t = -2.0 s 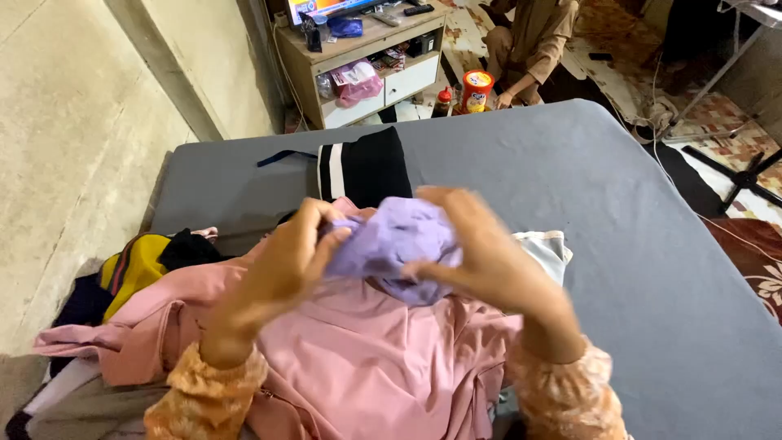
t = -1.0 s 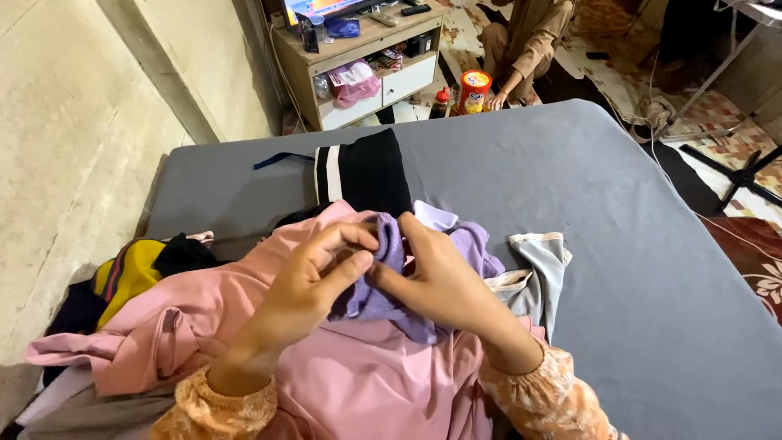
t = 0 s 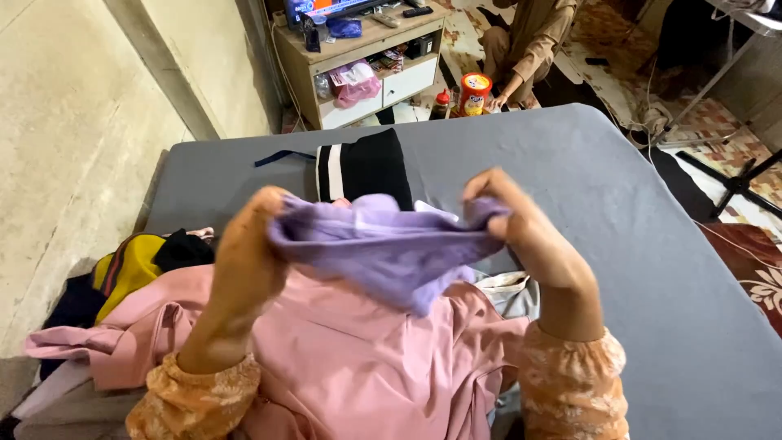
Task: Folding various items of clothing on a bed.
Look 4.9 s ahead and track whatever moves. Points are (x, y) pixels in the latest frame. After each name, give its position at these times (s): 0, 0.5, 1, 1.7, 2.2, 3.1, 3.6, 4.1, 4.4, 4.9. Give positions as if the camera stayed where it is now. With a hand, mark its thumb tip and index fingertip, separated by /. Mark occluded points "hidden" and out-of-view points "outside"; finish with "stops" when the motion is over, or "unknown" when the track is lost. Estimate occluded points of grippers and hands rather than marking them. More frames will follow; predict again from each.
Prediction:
lilac dotted garment: (389, 248) (408, 240) (315, 255) (197, 407) (269, 402) stops
black and white striped top: (363, 167) (363, 167) (363, 167) (363, 167) (363, 167) (364, 171) (464, 122) (339, 300) (343, 301) (318, 305)
left hand: (272, 198)/(308, 223) (327, 301)/(324, 238) (200, 200)/(208, 172) (201, 241)/(165, 197) (325, 248)/(309, 222) (325, 234)/(305, 245) (324, 236)/(313, 216) (286, 200)/(312, 201) (321, 236)/(321, 214) (77, 259)/(160, 267)
right hand: (482, 224)/(470, 200) (486, 189)/(491, 193) (469, 266)/(458, 233) (302, 350)/(299, 298) (315, 304)/(324, 261) (396, 192)/(411, 199) (475, 144)/(481, 160) (379, 295)/(375, 259) (373, 282)/(387, 254) (364, 260)/(379, 237)

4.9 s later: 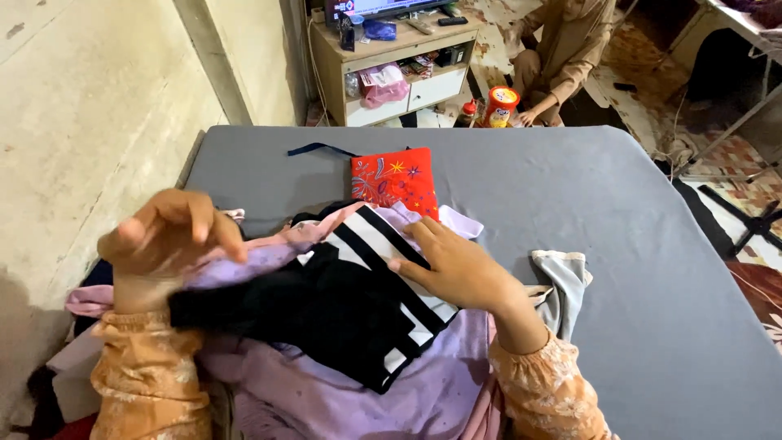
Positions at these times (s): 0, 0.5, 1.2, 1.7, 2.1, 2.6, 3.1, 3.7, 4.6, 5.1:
black and white striped top: (342, 303) (338, 303) (340, 299) (341, 299) (340, 311) (331, 313) (340, 303) (353, 298) (362, 290) (343, 263)
left hand: (130, 235)/(202, 250) (327, 256)/(328, 268) (336, 242)/(326, 263) (335, 241)/(326, 262) (335, 261)/(316, 263) (327, 248)/(337, 260) (291, 215)/(301, 216) (329, 258)/(329, 243) (330, 244)/(331, 239) (174, 152)/(197, 181)
right hand: (394, 263)/(408, 242) (367, 312)/(364, 282) (364, 357)/(338, 308) (372, 364)/(371, 342) (387, 334)/(379, 328) (342, 340)/(365, 259) (439, 236)/(439, 238) (422, 281)/(443, 247) (467, 227)/(488, 203) (455, 217)/(452, 216)

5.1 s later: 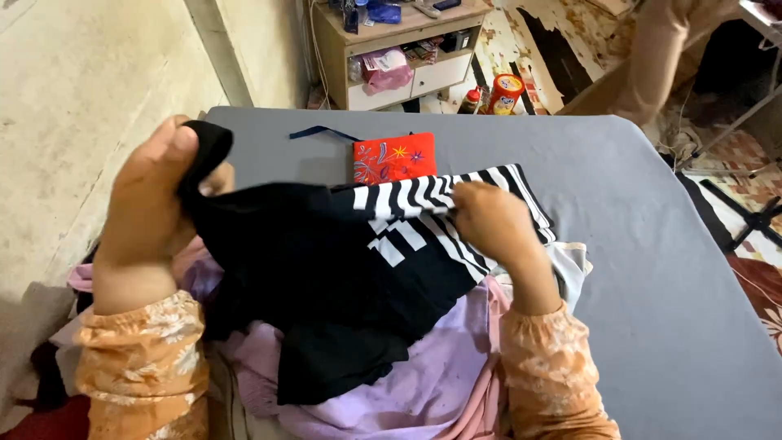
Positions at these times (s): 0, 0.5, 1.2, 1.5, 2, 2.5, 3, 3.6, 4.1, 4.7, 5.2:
black and white striped top: (348, 251) (356, 255) (373, 268) (375, 266) (324, 357) (354, 370) stops
red embroidered shirt: (395, 159) (395, 159) (395, 159) (395, 159) (395, 159) (395, 159) (395, 159) (415, 172) (409, 150) (363, 281) (358, 276)
left hand: (181, 132)/(204, 162) (216, 152)/(153, 126) (349, 324)/(367, 264) (337, 280)/(336, 277) (128, 339)/(141, 323) (358, 278)/(346, 220) (380, 286)/(372, 239) (441, 185)/(398, 185) (393, 122)/(375, 137) (323, 222)/(304, 248) (330, 268)/(325, 258)
right hand: (462, 206)/(460, 205) (421, 234)/(425, 189) (499, 256)/(501, 262) (517, 328)/(508, 274) outside/(491, 436) (416, 332)/(414, 275) (416, 323)/(415, 264) (414, 325)/(415, 266) (417, 326)/(417, 269) (416, 323)/(421, 270) (419, 327)/(422, 275)

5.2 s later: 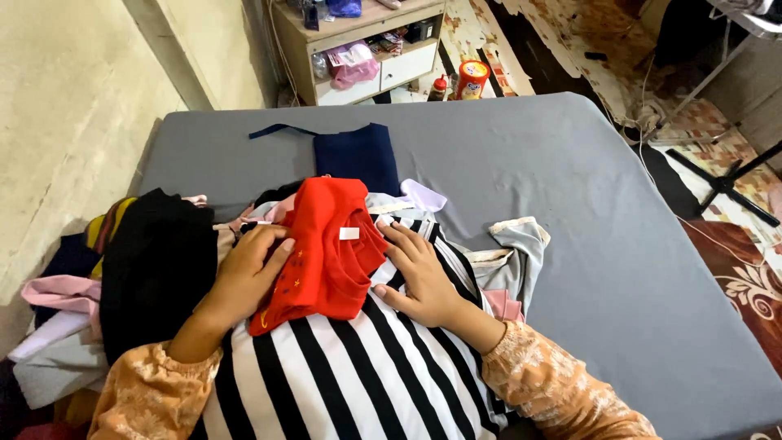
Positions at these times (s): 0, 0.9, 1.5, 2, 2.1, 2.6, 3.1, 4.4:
red embroidered shirt: (320, 254) (320, 254) (320, 254) (320, 254) (320, 254) (325, 256) (347, 282) (373, 254)
left hand: (288, 243)/(285, 235) (289, 243)/(286, 233) (289, 242)/(287, 232) (289, 241)/(286, 233) (289, 240)/(286, 233) (308, 264)/(298, 252) (320, 272)/(320, 253) (365, 356)/(376, 308)
right hand: (377, 291)/(379, 243) (376, 288)/(378, 239) (376, 286)/(378, 236) (376, 285)/(378, 235) (376, 284)/(378, 235) (375, 294)/(380, 239) (411, 263)/(391, 247) (476, 219)/(446, 226)

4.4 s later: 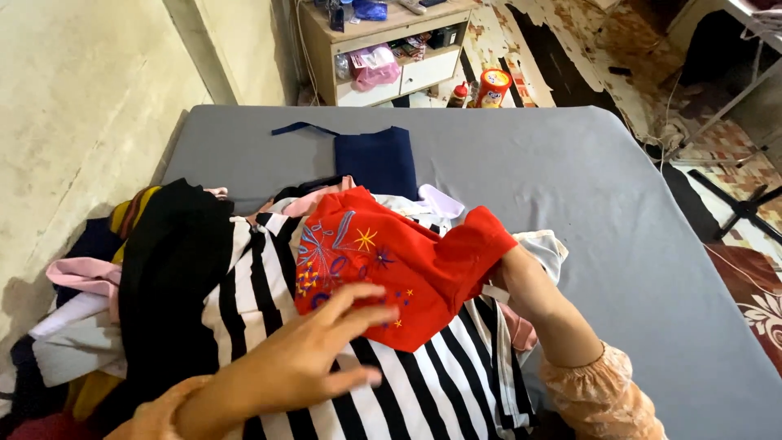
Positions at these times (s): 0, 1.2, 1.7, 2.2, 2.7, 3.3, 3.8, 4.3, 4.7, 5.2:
red embroidered shirt: (385, 263) (377, 258) (373, 257) (372, 271) (355, 255) (361, 260) (345, 280) (400, 162) (349, 214) (282, 327)
left hand: (375, 371)/(389, 321) (332, 276)/(322, 233) (287, 288)/(285, 242) (340, 298)/(267, 210) (258, 250)/(235, 229) (341, 302)/(330, 260) (279, 265)/(274, 245) (212, 85)/(212, 60) (149, 72)/(152, 63) (89, 256)/(91, 232)
right hand: (492, 235)/(461, 240) (446, 279)/(442, 278) (478, 254)/(477, 239) (418, 347)/(398, 313) (454, 300)/(449, 253) (413, 318)/(405, 293) (424, 357)/(423, 341) (563, 162)/(560, 150) (526, 304)/(511, 272) outside

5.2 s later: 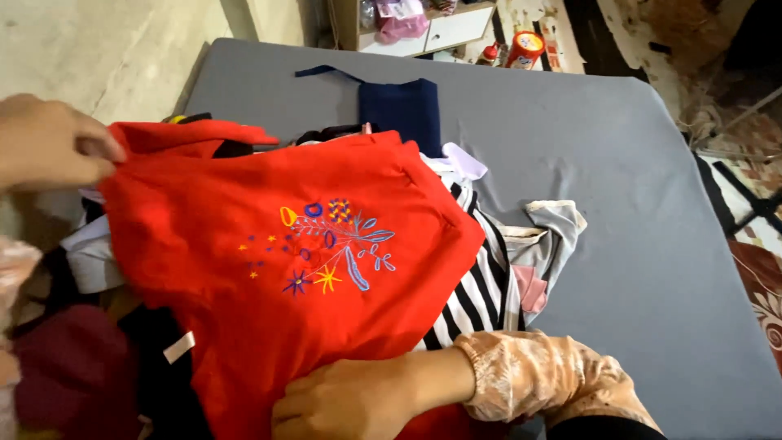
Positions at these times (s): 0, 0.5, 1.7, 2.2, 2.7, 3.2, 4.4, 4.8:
red embroidered shirt: (299, 269) (307, 252) stops
navy garment with ties: (400, 112) (400, 112) (409, 95) (319, 180) (314, 181) (314, 185) (364, 131) (310, 137)
left hand: (103, 178)/(105, 155) (334, 123)/(318, 81) (343, 161)/(333, 128) (283, 95)/(322, 117) (282, 107)/(281, 127) (241, 83)/(261, 87) (127, 22)/(146, 43) (135, 36)/(155, 50)
right hand: outside/(280, 439) (326, 211)/(341, 165) (426, 113)/(436, 112) (375, 163)/(362, 121) (353, 192)/(350, 153) (353, 161)/(353, 150) (675, 108)/(678, 111) (419, 175)/(430, 143)

